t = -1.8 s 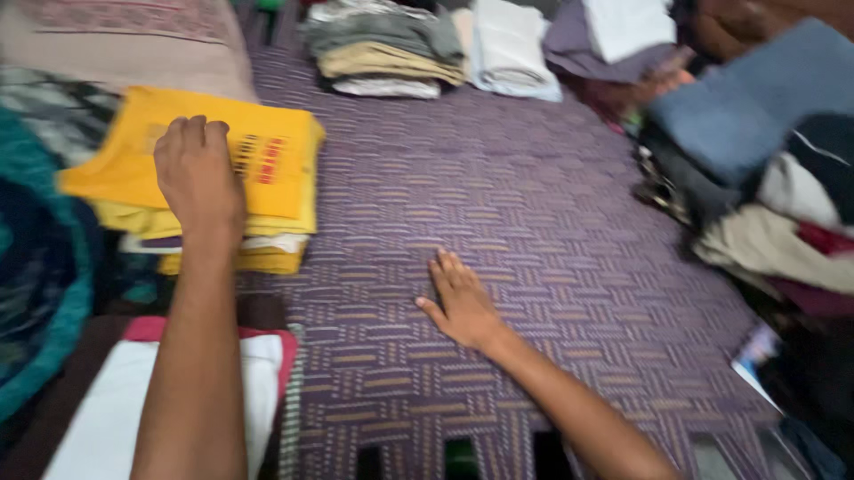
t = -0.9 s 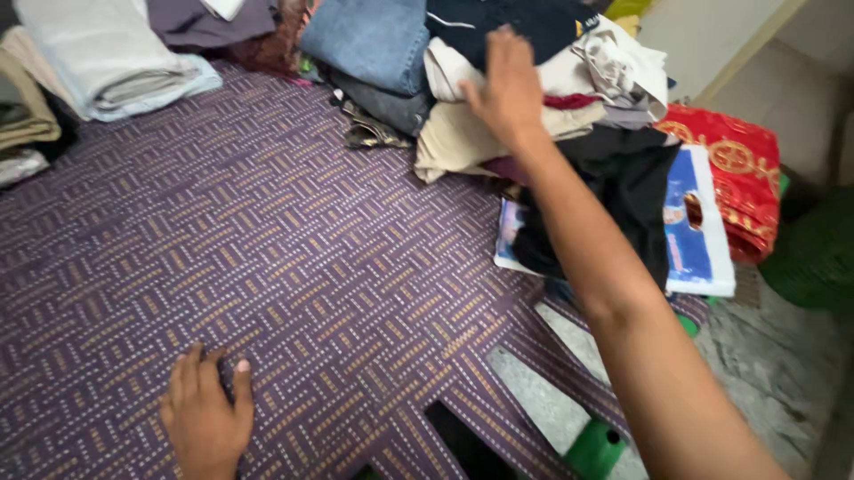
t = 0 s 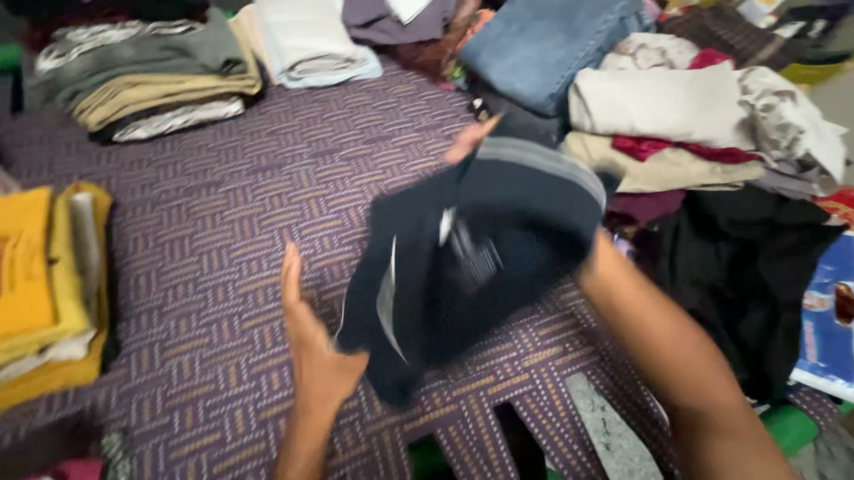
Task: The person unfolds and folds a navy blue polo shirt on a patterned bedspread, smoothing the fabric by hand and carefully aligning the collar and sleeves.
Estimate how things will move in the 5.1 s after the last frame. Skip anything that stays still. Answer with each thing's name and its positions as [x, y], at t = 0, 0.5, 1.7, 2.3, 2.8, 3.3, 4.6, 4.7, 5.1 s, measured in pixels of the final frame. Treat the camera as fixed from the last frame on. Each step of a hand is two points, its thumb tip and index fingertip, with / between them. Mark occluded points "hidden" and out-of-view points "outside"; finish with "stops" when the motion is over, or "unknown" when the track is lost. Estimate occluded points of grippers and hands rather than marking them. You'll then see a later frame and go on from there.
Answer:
navy blue polo shirt: [467, 260] [364, 353] [352, 324] [400, 265] [349, 276] [302, 56] [314, 253] [314, 251] [313, 245]
left hand: [362, 310]/[308, 267] [279, 296]/[275, 282] [309, 278]/[280, 267] [331, 206]/[293, 177] [71, 247]/[77, 240] outside [346, 351]/[335, 349] [348, 352]/[334, 352] [346, 344]/[338, 345]
right hand: [513, 127]/[480, 124] [415, 380]/[436, 342] [359, 255]/[350, 237] [401, 214]/[381, 178] [526, 140]/[498, 125] unknown

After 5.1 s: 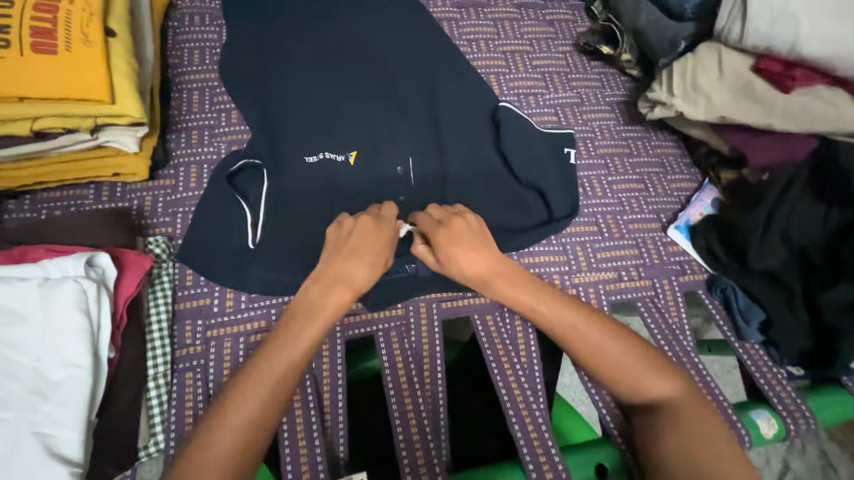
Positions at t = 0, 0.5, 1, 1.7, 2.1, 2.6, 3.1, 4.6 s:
left hand: [395, 222]/[387, 222] [395, 213]/[395, 212] [402, 213]/[402, 204] [407, 208]/[395, 192] [385, 199]/[382, 197] [391, 202]/[392, 205] [383, 204]/[381, 198] [395, 170]/[390, 168]
right hand: [412, 239]/[411, 223] [414, 226]/[409, 212] [421, 219]/[426, 211] [422, 199]/[430, 212] [410, 189]/[412, 186] [397, 213]/[403, 205] [405, 202]/[406, 197] [403, 188]/[406, 184]

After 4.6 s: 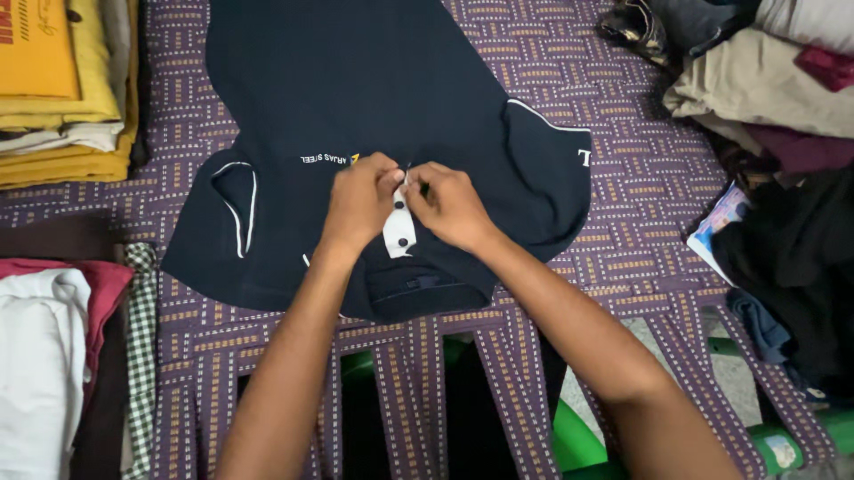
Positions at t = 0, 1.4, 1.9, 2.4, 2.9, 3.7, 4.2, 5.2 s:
navy blue polo shirt: [371, 127] [366, 130] [367, 130] [367, 135] [375, 147] [363, 160] [349, 149] [360, 143]
left hand: [397, 170]/[392, 168] [388, 172]/[383, 148] [395, 170]/[380, 138] [410, 178]/[382, 128] [449, 266]/[462, 241] [358, 293]/[325, 319] [236, 247]/[169, 200] [401, 352]/[377, 278]
right hand: [406, 191]/[409, 186] [395, 264]/[385, 203] [430, 253]/[432, 247] [448, 275]/[439, 246] [473, 299]/[488, 266] [379, 356]/[417, 336] [352, 333]/[389, 340] [557, 125]/[582, 112]

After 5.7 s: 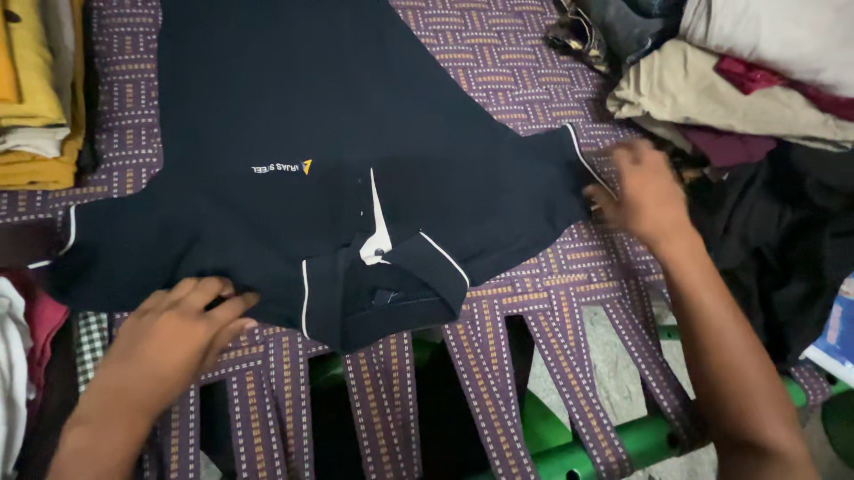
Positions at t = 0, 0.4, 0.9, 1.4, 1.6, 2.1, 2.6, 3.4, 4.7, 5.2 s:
navy blue polo shirt: [327, 140] [323, 139] [321, 200] [328, 203] [315, 197] [310, 197] [342, 171] [348, 192] [344, 195] [344, 202]
left hand: [246, 328]/[256, 292] [190, 333]/[213, 313] [181, 156]/[145, 173] [192, 29]/[159, 22] [205, 44]/[197, 28] [180, 30]/[170, 29] [154, 18]/outside [186, 1]/[152, 8] [175, 208]/[121, 230] [184, 248]/[120, 219]
right hand: [584, 202]/[601, 170] [536, 244]/[537, 233] [478, 146]/[471, 142] [364, 18]/[382, 30] [301, 59]/[303, 38] [285, 41]/[294, 11] outside [451, 26]/[461, 23] [524, 188]/[538, 194] [543, 214]/[555, 196]

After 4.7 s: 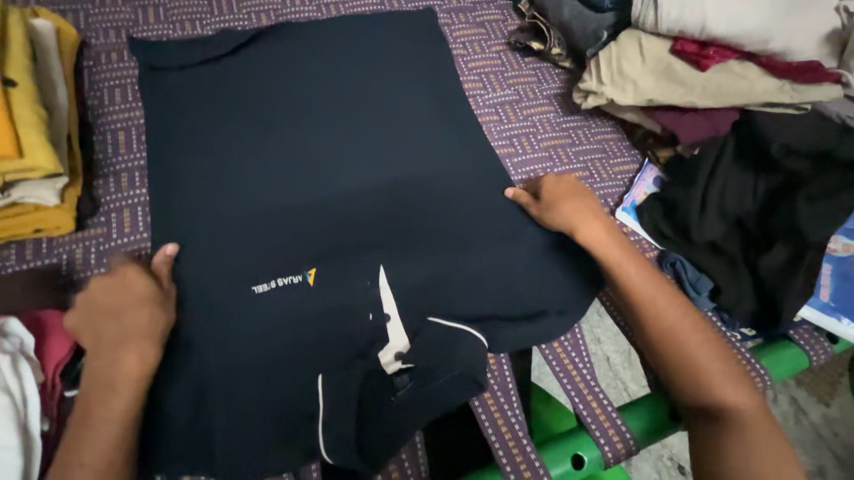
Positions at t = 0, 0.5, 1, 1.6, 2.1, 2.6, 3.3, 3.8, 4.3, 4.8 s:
navy blue polo shirt: [334, 220] [333, 227] [341, 220] [331, 219] [340, 216] [342, 218] [339, 210] [342, 228] [343, 218] [344, 201]
left hand: [174, 253]/[126, 281] [185, 291]/[123, 271] [248, 86]/[218, 63] [244, 161]/[212, 128] [240, 160]/[204, 128] [230, 70]/[185, 47] [234, 143]/[202, 115] [309, 222]/[294, 186] [169, 183]/[144, 184] [141, 102]/[140, 116]
right hand: [507, 192]/[524, 195] [530, 214]/[541, 195] [348, 170]/[352, 131] [348, 170]/[351, 129] [397, 104]/[435, 73] [376, 58]/[393, 30] [379, 110]/[394, 77] [327, 227]/[321, 183] [473, 107]/[495, 98] [473, 56]/[486, 67]

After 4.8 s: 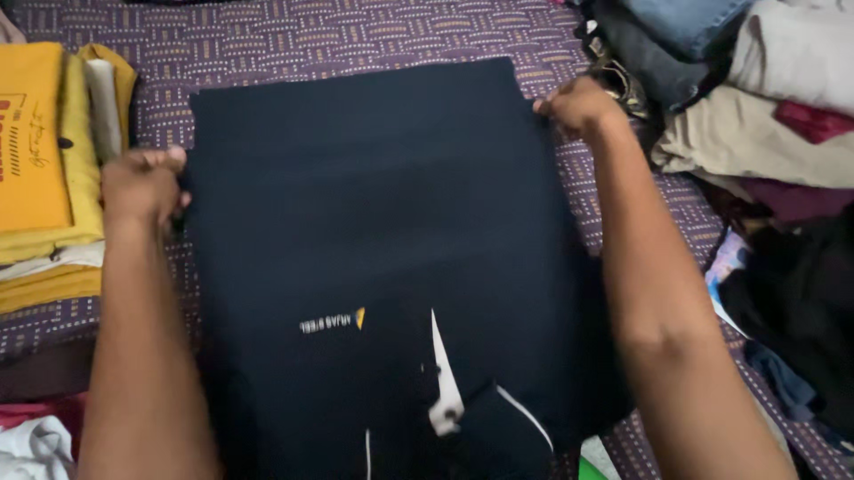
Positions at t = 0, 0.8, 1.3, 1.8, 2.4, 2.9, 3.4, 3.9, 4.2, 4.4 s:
navy blue polo shirt: [387, 260] [372, 252] [379, 270] [377, 298] [378, 309] [376, 299] [382, 272] [390, 252] stops
left hand: [180, 153]/[178, 166] [293, 232]/[261, 201] [329, 334]/[299, 288] [375, 385]/[355, 369] [410, 383]/[403, 362] [430, 367]/[395, 373] [404, 307]/[390, 302] [391, 293]/[392, 292] [396, 290]/[397, 284] [396, 291]/[394, 283]
right hand: [536, 104]/[549, 116] [447, 198]/[461, 158] [471, 296]/[475, 246] [469, 362]/[463, 337] [445, 426]/[431, 418] [448, 386]/[443, 383] [429, 294]/[427, 300] [424, 299]/[420, 309] [412, 295]/[420, 308] [417, 290]/[422, 306]

